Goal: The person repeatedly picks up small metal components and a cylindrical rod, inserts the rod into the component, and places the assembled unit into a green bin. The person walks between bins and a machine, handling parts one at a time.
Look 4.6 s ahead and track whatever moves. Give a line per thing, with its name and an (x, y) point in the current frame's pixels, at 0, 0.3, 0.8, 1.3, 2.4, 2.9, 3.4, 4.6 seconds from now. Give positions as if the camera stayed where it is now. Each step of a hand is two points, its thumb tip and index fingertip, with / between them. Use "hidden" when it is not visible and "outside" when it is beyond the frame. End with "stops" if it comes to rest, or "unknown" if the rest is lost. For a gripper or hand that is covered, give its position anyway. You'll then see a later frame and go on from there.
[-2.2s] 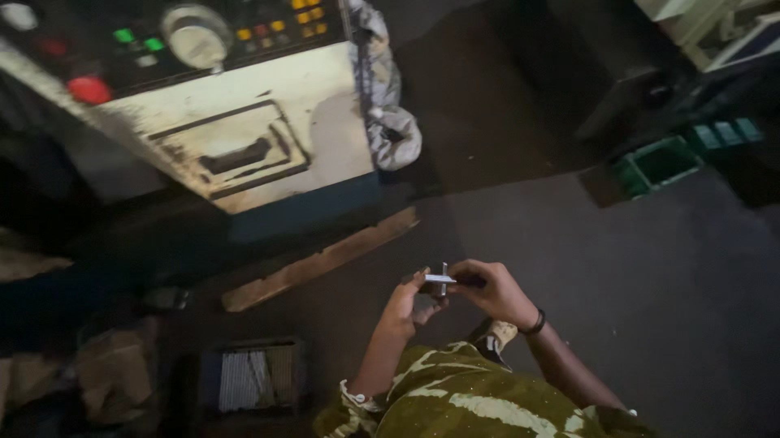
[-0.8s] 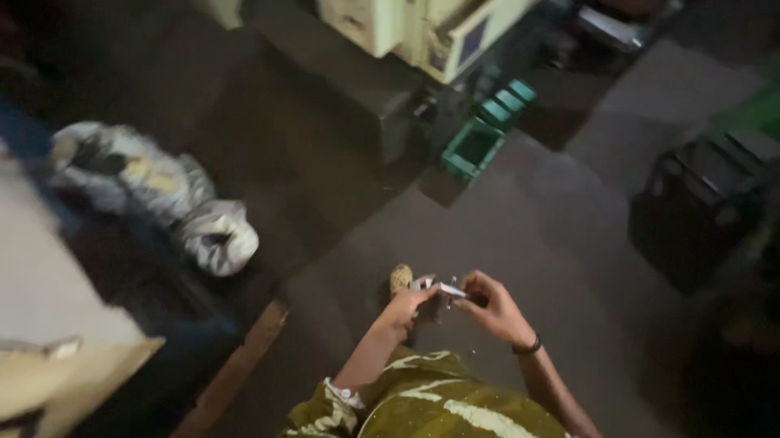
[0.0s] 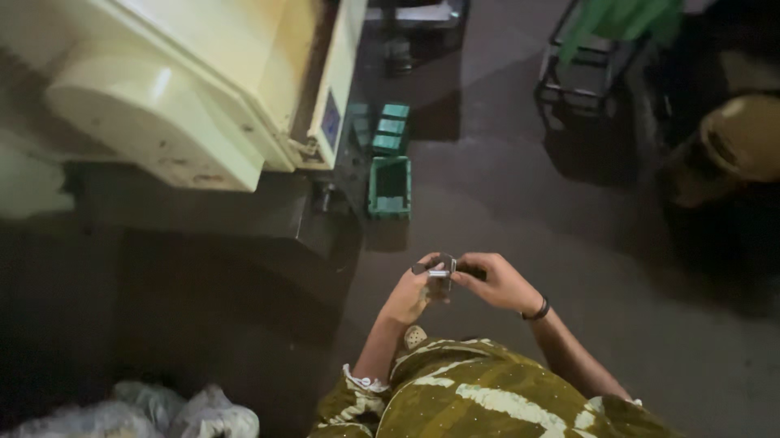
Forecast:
slotted metal gauge plates: (439, 282) (458, 261) (480, 202) (515, 144) (529, 78) (504, 47) (490, 26) outside
steel rod: (451, 274) (474, 263) (492, 200) (528, 144) (548, 69) (523, 42) (510, 4) outside
left hand: (439, 265)/(447, 263) (457, 253)/(466, 249) (474, 196)/(482, 194) (512, 136)/(519, 136) (525, 69)/(534, 72) (505, 38)/(514, 40) (493, 16)/(501, 22) outside
right hand: (454, 278)/(454, 272) (468, 270)/(474, 267) (489, 203)/(488, 205) (530, 142)/(520, 149) (544, 69)/(542, 76) (519, 41)/(520, 50) (509, 1)/(499, 11) outside

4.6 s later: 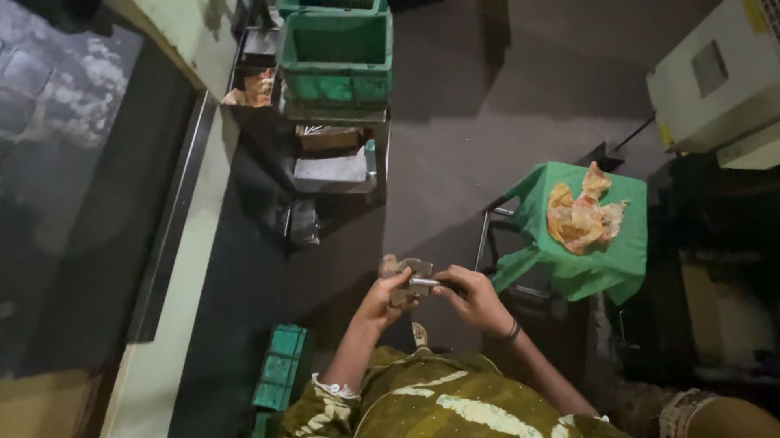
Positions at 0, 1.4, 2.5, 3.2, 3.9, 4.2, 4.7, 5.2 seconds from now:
slotted metal gauge plates: (413, 277) (387, 88) (353, 91) (366, 122) (375, 259) (408, 317) (415, 388) outside
steel rod: (435, 283) (405, 83) (357, 57) (362, 104) (350, 243) (383, 305) (403, 394) outside
left hand: (406, 269)/(416, 268) (385, 75)/(396, 75) (347, 96)/(346, 96) (363, 127)/(355, 121) (364, 276)/(347, 272) (415, 356)/(380, 342) (449, 424)/(396, 421) outside
right hand: (435, 290)/(436, 279) (401, 89)/(398, 80) (364, 58)/(355, 62) (369, 101)/(361, 106) (356, 237)/(350, 243) (391, 299)/(385, 311) (422, 368)/(415, 373) outside

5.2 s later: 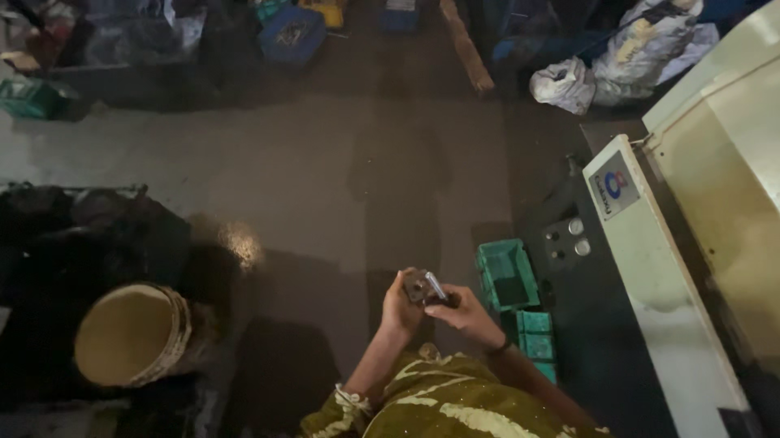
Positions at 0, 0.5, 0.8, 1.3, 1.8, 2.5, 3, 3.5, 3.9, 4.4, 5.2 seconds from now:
slotted metal gauge plates: (417, 287) (402, 268) (402, 229) (407, 159) (378, 151) (360, 69) (376, 28) (370, 48) (372, 27) (337, 2) outside
steel rod: (439, 290) (447, 253) (448, 217) (418, 145) (391, 139) (376, 62) (391, 24) (389, 14) (374, 4) outside outside
left hand: (396, 264)/(416, 260) (386, 254)/(404, 252) (377, 215)/(405, 207) (400, 157)/(413, 159) (368, 154)/(378, 153) (348, 69)/(359, 70) (363, 26)/(378, 32) (360, 37)/(371, 41) (366, 16)/(376, 27) outside/(341, 1) outside
right hand: (430, 310)/(426, 304) (437, 268)/(434, 265) (439, 233)/(438, 232) (407, 153)/(405, 155) (393, 147)/(393, 137) (371, 69)/(371, 72) (384, 29)/(383, 33) (389, 19)/(390, 11) (375, 7)/(376, 3) outside outside

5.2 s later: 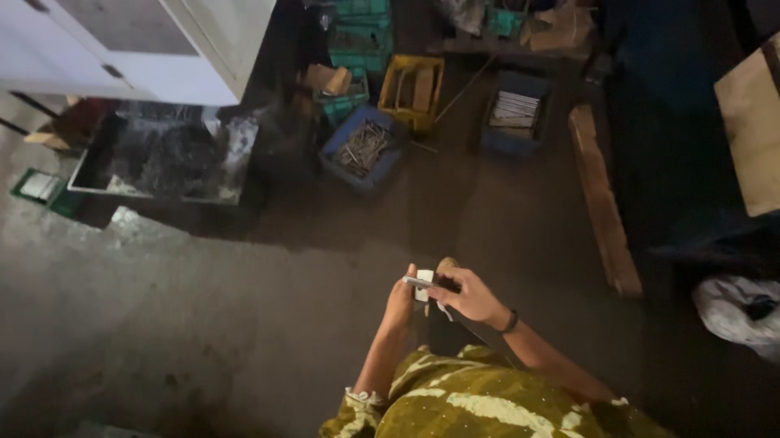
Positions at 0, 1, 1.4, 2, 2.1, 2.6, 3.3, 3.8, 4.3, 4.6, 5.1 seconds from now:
slotted metal gauge plates: (423, 287) (450, 167) (444, 152) (431, 106) (438, 112) (483, 199) (509, 349) (481, 430) outside outside outside
steel rod: (427, 285) (449, 155) (455, 140) (433, 97) (440, 99) (486, 183) (516, 348) (483, 434) outside outside outside
left hand: (411, 267)/(431, 279) (442, 148)/(454, 164) (440, 129)/(449, 145) (434, 85)/(438, 107) (443, 93)/(442, 119) (504, 183)/(499, 200) (541, 350)/(519, 359) outside outside outside outside
right hand: (430, 291)/(434, 293) (454, 153)/(450, 161) (449, 145)/(451, 154) (429, 98)/(431, 111) (435, 100)/(436, 109) (483, 182)/(482, 189) (513, 347)/(510, 347) (476, 432)/(476, 430) outside outside outside

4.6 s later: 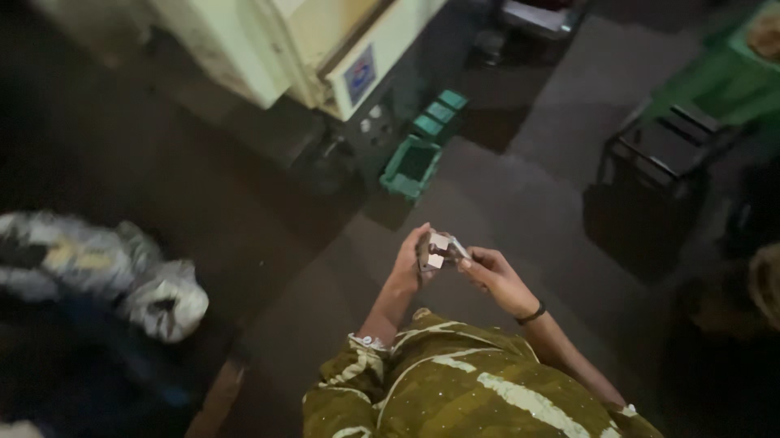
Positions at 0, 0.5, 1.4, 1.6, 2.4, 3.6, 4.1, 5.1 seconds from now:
slotted metal gauge plates: (436, 251) (478, 224) (568, 114) (576, 105) (583, 21) outside outside outside
steel rod: (462, 251) (509, 218) (604, 106) (609, 98) outside outside outside outside
left hand: (425, 225)/(441, 233) (470, 199)/(484, 206) (549, 102)/(574, 98) (560, 94)/(581, 91) (571, 10)/(595, 8) outside outside outside
right hand: (465, 263)/(463, 273) (507, 223)/(504, 235) (600, 110)/(597, 120) (607, 105)/(604, 112) (616, 1)/outside outside outside outside

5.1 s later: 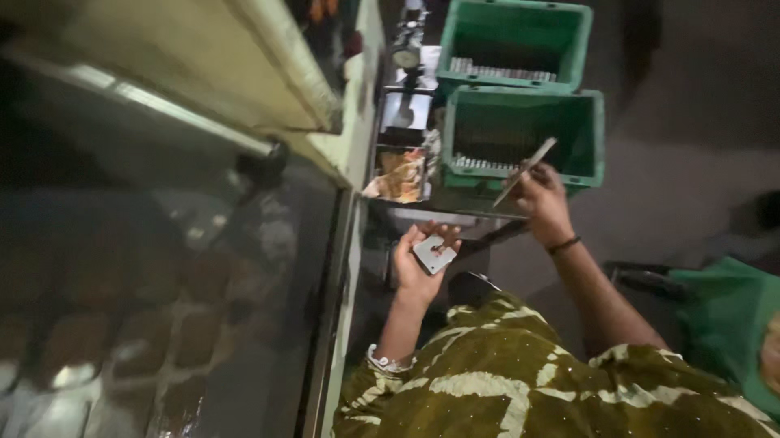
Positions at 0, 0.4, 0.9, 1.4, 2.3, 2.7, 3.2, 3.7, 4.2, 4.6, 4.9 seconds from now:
slotted metal gauge plates: (434, 253) (475, 224) (494, 206) (493, 197) (435, 211) (382, 234) (368, 241) hidden hidden hidden hidden
steel rod: (524, 172) (563, 131) hidden hidden hidden hidden hidden hidden hidden hidden hidden
steel rod: hidden hidden hidden hidden hidden (492, 5) (395, 160) (412, 146) (402, 181) (352, 221) (313, 247)
gray sliding machine door with bar handle: (158, 286) (158, 286) (158, 286) (158, 286) (158, 286) (158, 286) (158, 286) (88, 352) (101, 363) outside outside
left hand: (412, 227)/(431, 225) (460, 200)/(469, 202) (479, 183)/(486, 185) (480, 174)/(486, 174) (420, 197)/(416, 191) (362, 216)/(358, 211) (348, 222)/(347, 218) (233, 80)/(206, 98) (249, 127)/(216, 132) (226, 296)/(183, 302) (207, 422)/(184, 433)
right hand: (522, 174)/(523, 165) (558, 128)/(565, 119) (530, 160)/(540, 161) (528, 81)/(522, 73) (480, 63)/(475, 60) (487, 25)/(486, 16) (394, 146)/(390, 165) (413, 131)/(405, 146) (402, 173)/(392, 186) (352, 213)/(346, 225) (309, 242)/(306, 255)

